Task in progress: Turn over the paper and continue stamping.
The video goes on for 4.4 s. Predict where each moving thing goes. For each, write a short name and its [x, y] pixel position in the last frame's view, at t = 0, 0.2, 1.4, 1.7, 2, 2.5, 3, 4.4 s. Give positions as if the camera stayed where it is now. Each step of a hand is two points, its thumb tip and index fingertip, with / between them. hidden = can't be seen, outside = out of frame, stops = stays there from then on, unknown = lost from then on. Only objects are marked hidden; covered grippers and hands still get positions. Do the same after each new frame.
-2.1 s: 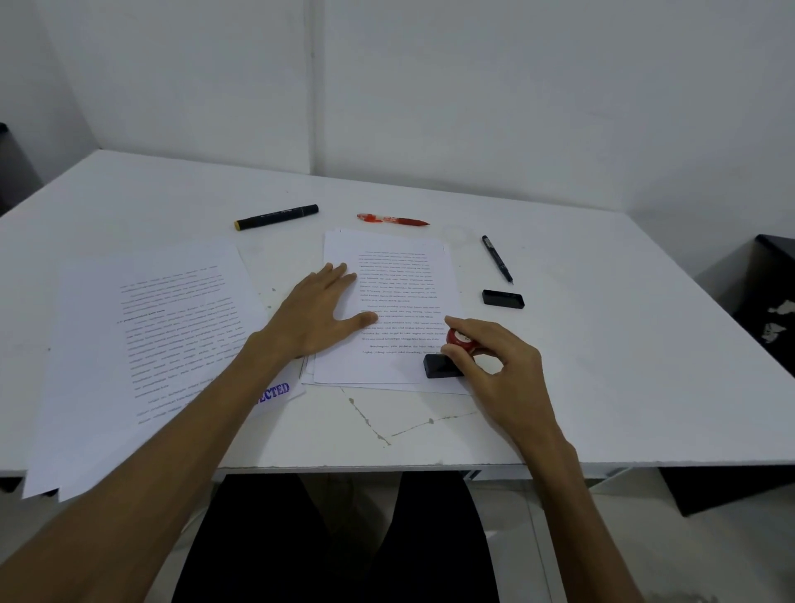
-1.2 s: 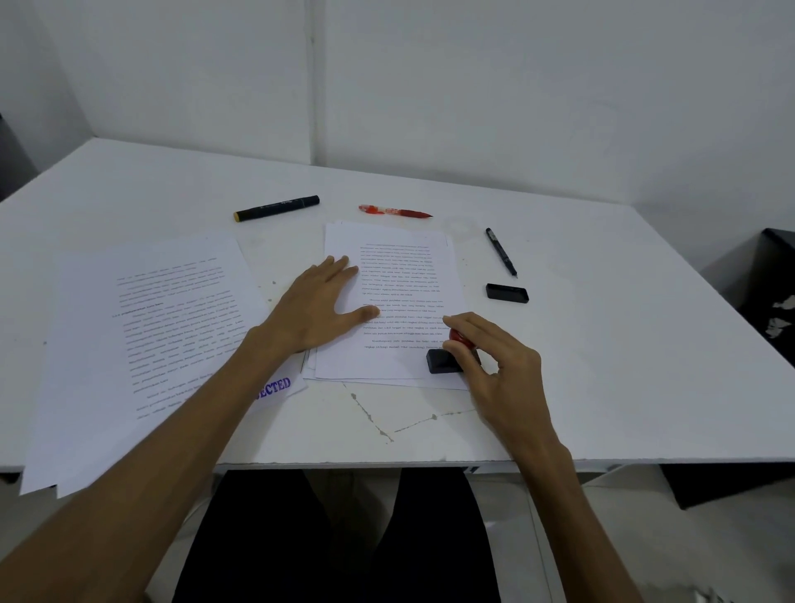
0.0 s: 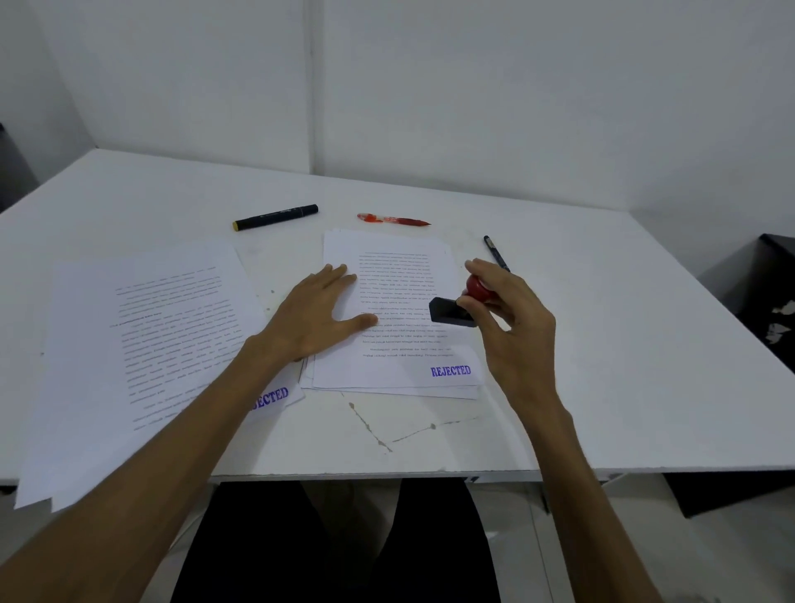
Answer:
rubber stamp with red knob and black base: [463, 303] [453, 285] [421, 245] [418, 239] [393, 245] [307, 269] [294, 276] [465, 332]
sheet filled with typed paragraphs: [391, 308] [391, 308] [390, 312] [377, 289] [329, 294] [219, 338] [190, 351] [167, 348]
left hand: [374, 317]/[351, 271] [363, 305]/[356, 274] [341, 243]/[325, 257] [317, 219]/[311, 239] [264, 221]/[258, 236] [120, 265]/[118, 288] [97, 294]/[68, 311] [391, 313]/[375, 267]
right hand: [468, 299]/[473, 265] [454, 280]/[458, 249] [422, 239]/[426, 215] [419, 235]/[424, 207] [395, 239]/[399, 208] [308, 261]/[310, 227] [297, 267]/[297, 233] [466, 327]/[471, 294]

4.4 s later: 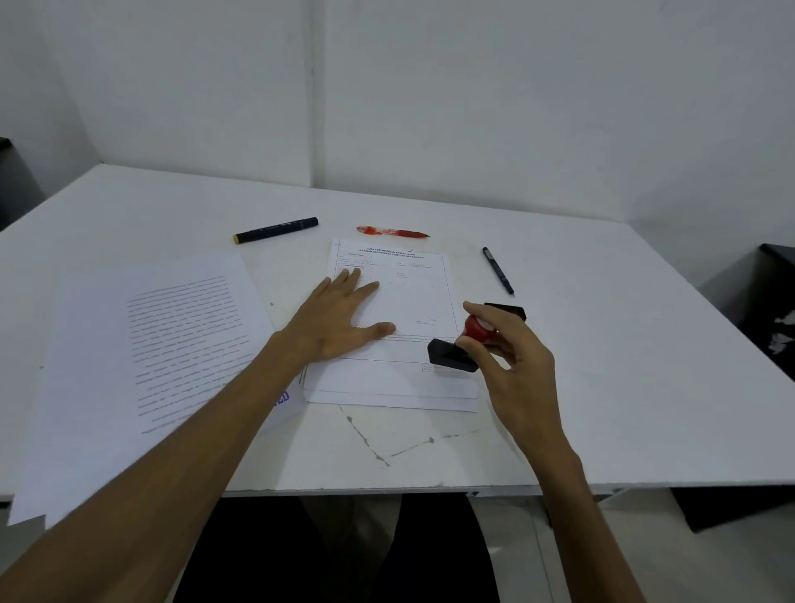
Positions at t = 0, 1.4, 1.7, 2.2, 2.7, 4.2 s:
rubber stamp with red knob and black base: [463, 344] [450, 368] [449, 368] [451, 367] [470, 329] [448, 274]
left hand: [390, 325]/[374, 279] [389, 324]/[372, 278] [389, 325]/[372, 279] [389, 325]/[371, 280] [390, 323]/[372, 280] [340, 245]/[330, 265]
right hand: [464, 339]/[469, 307] [449, 360]/[450, 328] [447, 363]/[451, 333] [448, 365]/[449, 333] [478, 325]/[482, 294] [455, 262]/[456, 238]

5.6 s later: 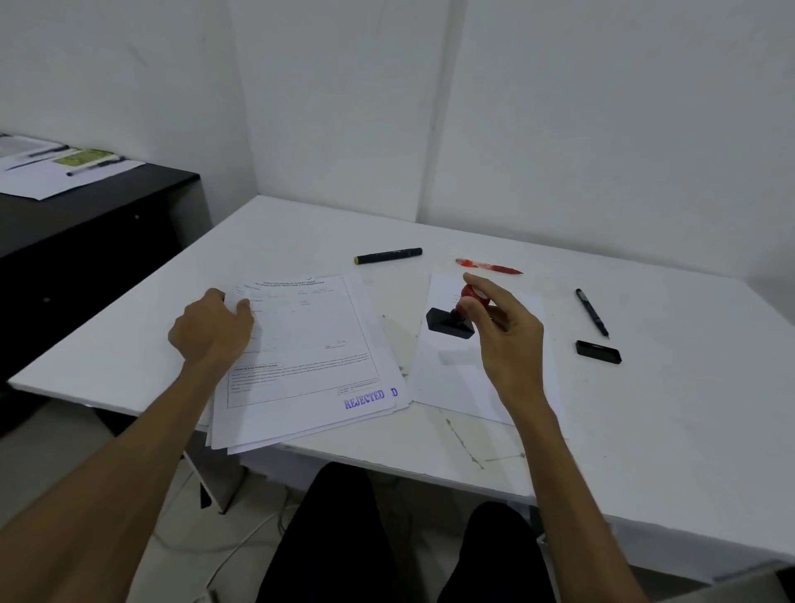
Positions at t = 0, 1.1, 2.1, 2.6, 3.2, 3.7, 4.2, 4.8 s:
rubber stamp with red knob and black base: [460, 313] [558, 346] [569, 390] [559, 394] [555, 396] [554, 396] [557, 391] [554, 322]
printed form with border: [302, 352] [286, 341] stops
left hand: [241, 300]/[218, 308] [469, 339]/[459, 297] [472, 338]/[454, 304] [470, 338]/[453, 304] [470, 338]/[453, 304] [471, 338]/[453, 303] [470, 340]/[453, 305] [462, 319]/[451, 305]
right hand: [470, 299]/[470, 276] [570, 335]/[573, 312] [577, 379]/[574, 353] [563, 386]/[561, 361] [556, 392]/[561, 365] [555, 391]/[559, 368] [561, 385]/[568, 360] [562, 310]/[565, 294]

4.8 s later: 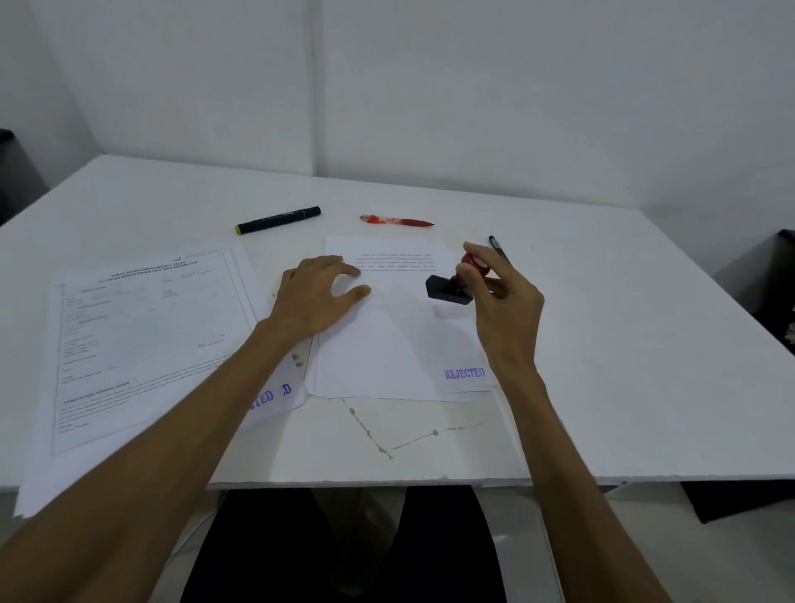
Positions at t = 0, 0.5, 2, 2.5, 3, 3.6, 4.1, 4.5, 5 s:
rubber stamp with red knob and black base: [458, 281] [440, 253] [352, 254] [346, 263] [420, 294] [469, 319] [471, 355] [467, 359] [467, 361]
mostly blank sheet with one short paragraph: [396, 313] [398, 316] [209, 352] [170, 351] stops
left hand: [366, 287]/[355, 271] [366, 256]/[316, 237] [124, 265]/[110, 308] [108, 285]/[35, 269] [339, 284]/[320, 239] [385, 318]/[369, 271] stops
right hand: [466, 267]/[468, 248] [447, 239]/[447, 221] [362, 236]/[363, 213] [353, 242]/[356, 220] [428, 276]/[429, 250] [477, 302]/[480, 278] [469, 343]/[469, 314] [465, 349]/[466, 319] [470, 346]/[466, 322]

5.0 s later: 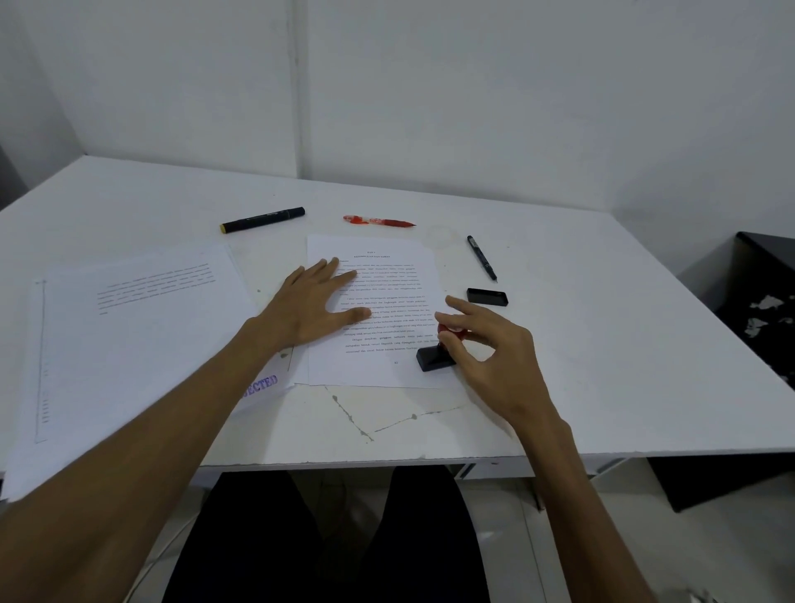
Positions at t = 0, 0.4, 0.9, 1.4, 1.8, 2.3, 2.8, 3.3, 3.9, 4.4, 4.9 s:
rubber stamp with red knob and black base: [443, 348] [444, 348] [441, 349] [440, 349] [443, 345] [426, 265] [406, 250] [412, 245] [349, 253] [306, 264] [357, 271]
typed sheet with chapter heading: [378, 308] [378, 308] [378, 308] [378, 308] [378, 308] [378, 308] [377, 311] [362, 289] [253, 310] [168, 347] [157, 343]
left hand: [365, 312]/[352, 268] [365, 311]/[352, 268] [364, 310]/[352, 268] [365, 312]/[352, 270] [364, 310]/[352, 267] [343, 272]/[331, 260] [337, 263]/[300, 252] [313, 226]/[303, 245] [189, 244]/[177, 262] [100, 290]/[47, 287] [231, 276]/[198, 241]
right hand: [446, 334]/[442, 311] [443, 338]/[444, 310] [441, 341]/[444, 312] [442, 341]/[443, 312] [444, 345]/[445, 309] [428, 266]/[433, 231] [406, 249]/[411, 218] [413, 247]/[421, 213] [351, 253]/[356, 215] [309, 264]/[313, 224] [358, 269]/[365, 231]

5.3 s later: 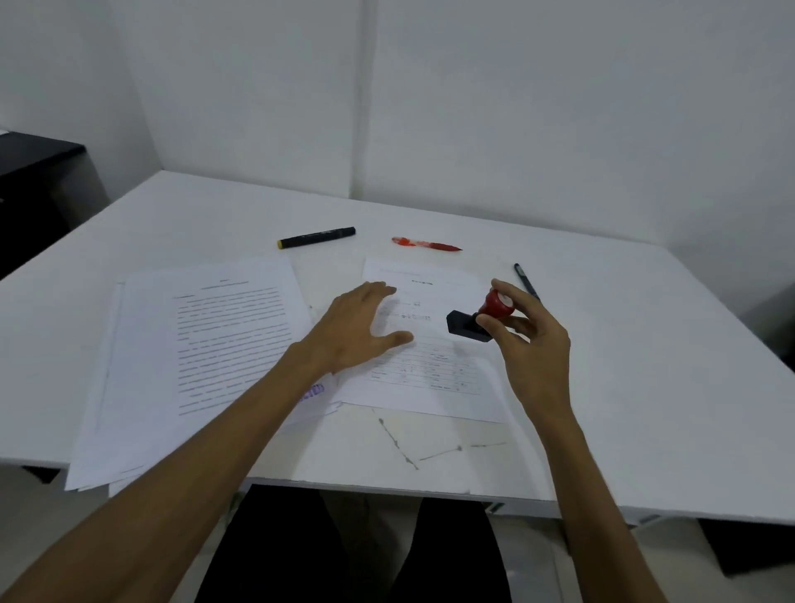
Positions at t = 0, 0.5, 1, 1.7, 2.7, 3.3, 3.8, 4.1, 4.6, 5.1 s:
rubber stamp with red knob and black base: [481, 317] [493, 329] [492, 362] [490, 371] [487, 371] [490, 372] [502, 329] [496, 321] [500, 324] [507, 326]
sheet with handwritten notes and table: [422, 336] [422, 336] [422, 336] [422, 336] [422, 336] [422, 336] [422, 336] [411, 322] stops
left hand: [410, 333]/[393, 285] [417, 330]/[394, 286] [418, 330]/[395, 286] [417, 329]/[395, 285] [417, 329]/[395, 286] [418, 330]/[395, 287] [419, 321]/[389, 283] [425, 321]/[361, 274] [419, 322]/[349, 279] [409, 323]/[371, 280]
right hand: [484, 317]/[496, 281] [496, 331]/[506, 296] [490, 362]/[495, 327] [487, 375]/[490, 338] [487, 365]/[489, 340] [488, 364]/[488, 337] [511, 321]/[513, 297] [505, 311]/[507, 289] [509, 314]/[512, 291] [517, 315]/[519, 292]

